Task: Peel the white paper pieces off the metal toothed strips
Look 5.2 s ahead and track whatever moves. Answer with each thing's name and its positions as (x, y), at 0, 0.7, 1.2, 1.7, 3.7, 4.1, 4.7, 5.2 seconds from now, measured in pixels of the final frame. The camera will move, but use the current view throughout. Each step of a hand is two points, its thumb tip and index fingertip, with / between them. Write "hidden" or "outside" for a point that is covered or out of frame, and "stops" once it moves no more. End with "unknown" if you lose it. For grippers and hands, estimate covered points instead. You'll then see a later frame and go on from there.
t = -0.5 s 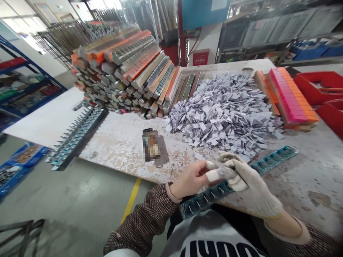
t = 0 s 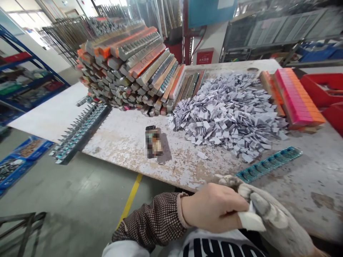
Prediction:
small white paper piece: hidden hidden hidden (203, 164) (244, 195) (236, 192) (245, 181) hidden
left hand: (253, 219)/(233, 218) (201, 156)/(206, 152) (201, 156)/(201, 155) (204, 167)/(202, 166) (240, 202)/(224, 203) (233, 200)/(227, 202) (199, 145)/(198, 139) (199, 148)/(200, 143)

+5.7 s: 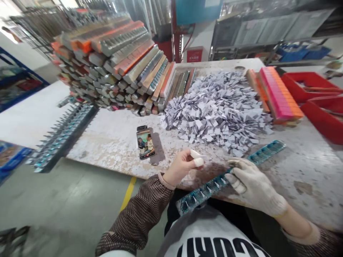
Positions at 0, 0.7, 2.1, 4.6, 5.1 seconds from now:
small white paper piece: (203, 158) (222, 173) (235, 196) hidden hidden
small white paper piece: hidden hidden hidden (224, 177) (235, 181)
left hand: (206, 161)/(199, 161) (224, 180)/(214, 175) (239, 204)/(225, 205) (217, 181)/(208, 187) (224, 184)/(212, 187)
right hand: (228, 175)/(231, 179) (233, 179)/(233, 174) (235, 192)/(229, 182) unknown

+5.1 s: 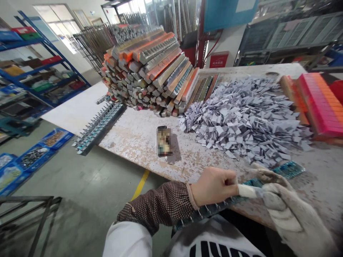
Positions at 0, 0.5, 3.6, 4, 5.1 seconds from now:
teal metal toothed strip: hidden (236, 193) (235, 192) (229, 194) (236, 191)
small white paper piece: (258, 192) (263, 183) hidden hidden hidden
small white paper piece: hidden hidden hidden (205, 141) (245, 181)
left hand: (245, 193)/(231, 193) (220, 161)/(216, 156) (233, 164)/(229, 159) (203, 144)/(206, 141) (245, 185)/(237, 181)

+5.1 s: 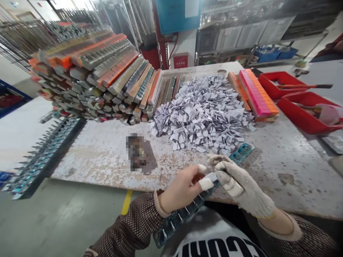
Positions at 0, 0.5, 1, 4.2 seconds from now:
small white paper piece: (212, 177) (231, 199) (223, 182) hidden
left hand: (212, 182)/(206, 179) (232, 206)/(217, 213) (216, 181)/(207, 186) (197, 172)/(195, 168)

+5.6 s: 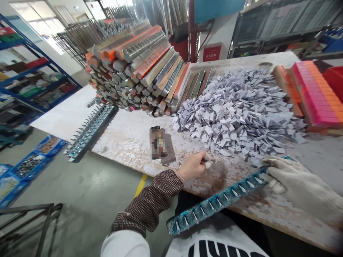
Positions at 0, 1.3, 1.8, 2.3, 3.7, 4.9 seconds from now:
teal metal toothed strip: (232, 194) hidden hidden (225, 193) (210, 199) (214, 202)
small white paper piece: (208, 158) (257, 194) (250, 186) hidden hidden hidden
left hand: (209, 165)/(209, 162) (258, 206)/(244, 205) (250, 200)/(237, 198) (229, 205)/(234, 187) (208, 147)/(209, 143) (224, 164)/(231, 162)

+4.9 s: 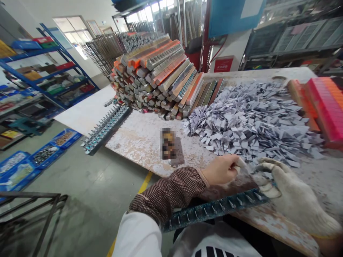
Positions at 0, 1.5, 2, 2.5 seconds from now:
teal metal toothed strip: (222, 206) hidden (228, 200) (230, 201)
small white paper piece: (248, 169) (268, 198) (298, 185) hidden
left hand: (234, 170)/(242, 169) (261, 209)/(248, 206) (228, 215)/(233, 192) (223, 210)/(233, 196)

